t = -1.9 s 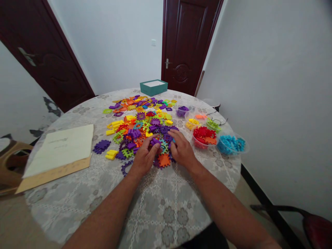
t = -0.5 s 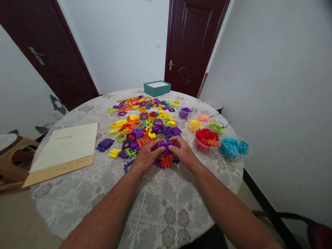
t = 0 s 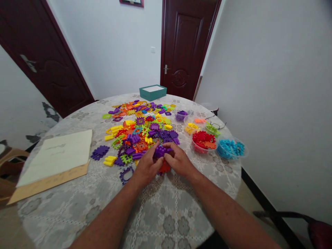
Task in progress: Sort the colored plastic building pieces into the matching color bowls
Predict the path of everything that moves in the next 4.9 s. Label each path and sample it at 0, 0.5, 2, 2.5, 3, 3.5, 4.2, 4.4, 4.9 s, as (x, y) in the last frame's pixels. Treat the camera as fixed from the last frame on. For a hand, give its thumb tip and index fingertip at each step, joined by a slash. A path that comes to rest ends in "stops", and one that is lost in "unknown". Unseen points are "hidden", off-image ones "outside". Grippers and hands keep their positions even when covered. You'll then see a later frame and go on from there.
bunch of purple building pieces: (161, 151) (164, 154) (164, 152) (164, 149) (168, 144) (190, 109) (184, 111) hidden hidden
left hand: (162, 157)/(160, 143) (161, 161)/(161, 142) (162, 158)/(162, 143) (163, 157)/(161, 143) (157, 152)/(156, 145) (155, 153)/(157, 149) stops
right hand: (166, 155)/(162, 147) (162, 158)/(161, 153) (162, 156)/(161, 151) (163, 154)/(163, 150) (167, 148)/(168, 146) (187, 110)/(189, 111) (182, 104)/(183, 104) (183, 104)/(181, 103) (175, 143)/(173, 138)

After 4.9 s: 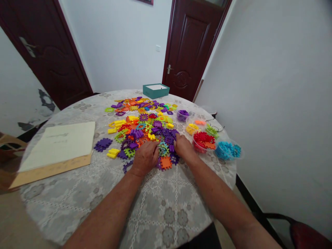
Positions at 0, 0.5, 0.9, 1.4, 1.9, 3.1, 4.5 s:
stack of purple square tiles: hidden (170, 141) (163, 146) (157, 143) hidden (146, 140) (149, 145)
left hand: (158, 148)/(161, 145) (163, 151)/(165, 139) (163, 151)/(163, 141) (157, 148)/(160, 137) (153, 148)/(160, 139) (148, 140)/(147, 133) (151, 142)/(151, 138)
right hand: (177, 142)/(175, 137) (173, 140)/(170, 134) (165, 144)/(162, 140) (174, 138)/(173, 132) (176, 141)/(174, 137) (178, 138)/(174, 134) (174, 139)/(177, 145)

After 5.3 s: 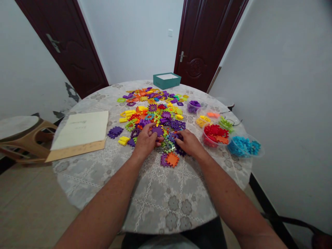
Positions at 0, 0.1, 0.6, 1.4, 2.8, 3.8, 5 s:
stack of purple square tiles: (157, 131) (158, 132) (161, 133) (168, 137) (162, 133) (159, 130) (163, 133)
left hand: (157, 133)/(156, 124) (158, 134)/(157, 125) (161, 138)/(161, 126) (167, 141)/(168, 129) (162, 135)/(160, 126) (160, 133)/(157, 125) (159, 135)/(163, 126)
right hand: (176, 139)/(176, 135) (177, 139)/(177, 135) (181, 130)/(181, 131) (172, 136)/(171, 134) (181, 131)/(181, 127) (179, 132)/(178, 129) (167, 140)/(164, 133)

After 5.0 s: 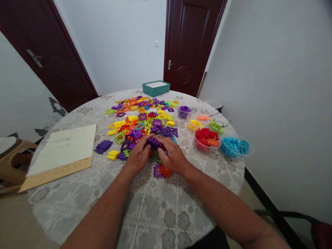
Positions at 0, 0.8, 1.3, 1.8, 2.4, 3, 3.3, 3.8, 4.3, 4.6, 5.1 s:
stack of purple square tiles: (154, 143) (182, 118) (195, 103) (189, 108) hidden hidden hidden hidden hidden hidden hidden
bunch of purple building tiles: hidden hidden hidden hidden hidden hidden hidden hidden (172, 151) (174, 150) (171, 140)
left hand: (150, 145)/(154, 135) (158, 150)/(161, 143) (159, 152)/(163, 146) (158, 152)/(163, 147) (157, 151)/(162, 147) (154, 148)/(159, 144) (153, 147)/(157, 144) (156, 147)/(154, 137) (138, 137)/(135, 135) (141, 138)/(139, 133) (145, 139)/(142, 133)
right hand: (159, 150)/(155, 142) (183, 121)/(182, 116) (195, 104)/(197, 104) (190, 104)/(193, 104) (190, 108)/(186, 108) (167, 144)/(170, 140) (173, 142)/(172, 140) (170, 136)/(168, 142) (173, 146)/(170, 141) (175, 153)/(169, 148) (172, 142)/(171, 140)

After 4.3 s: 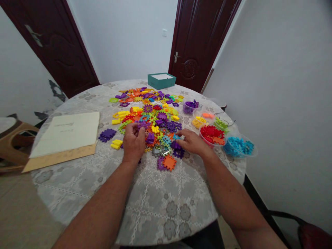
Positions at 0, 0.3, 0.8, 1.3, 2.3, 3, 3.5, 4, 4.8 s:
bunch of purple building tiles: (176, 145) (178, 144) (177, 134) (166, 140) (163, 138) (164, 135) (172, 133) (193, 101) (189, 102)
left hand: (144, 128)/(141, 125) (147, 129)/(144, 124) (150, 131)/(147, 124) (157, 136)/(160, 129) (160, 135)/(159, 127) (166, 141)/(162, 127) (162, 140)/(161, 127) (152, 135)/(154, 131) (153, 136)/(156, 134)
right hand: (178, 140)/(175, 135) (179, 147)/(173, 142) (177, 136)/(176, 134) (169, 144)/(170, 145) (170, 138)/(167, 135) (167, 139)/(168, 128) (170, 137)/(171, 132) (191, 97)/(193, 95) unknown

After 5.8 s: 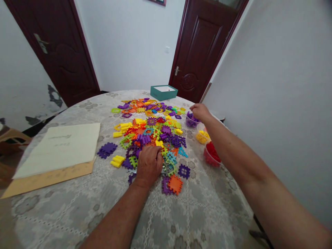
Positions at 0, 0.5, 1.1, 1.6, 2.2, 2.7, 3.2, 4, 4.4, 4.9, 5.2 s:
orange square tile: (175, 184) (175, 184) (178, 180) (181, 162) (173, 160) (174, 158) (174, 159) (142, 140) (139, 143) (137, 146) (154, 151)
left hand: (159, 153)/(162, 151) (160, 153)/(163, 148) (150, 146)/(152, 143) (168, 155)/(166, 151) (175, 162)/(171, 158) (175, 162)/(170, 157) (174, 162)/(169, 156) (139, 142)/(138, 137) (136, 142)/(135, 138) (137, 144)/(134, 140) (155, 152)/(152, 143)
right hand: (193, 112)/(189, 110) (188, 169)/(184, 163) (181, 190)/(179, 182) (183, 165)/(179, 160) (180, 161)/(176, 156) (181, 159)/(177, 156) (182, 159)/(177, 155) (186, 159)/(180, 151) (181, 162)/(175, 152) (181, 165)/(183, 161) (183, 162)/(184, 160)

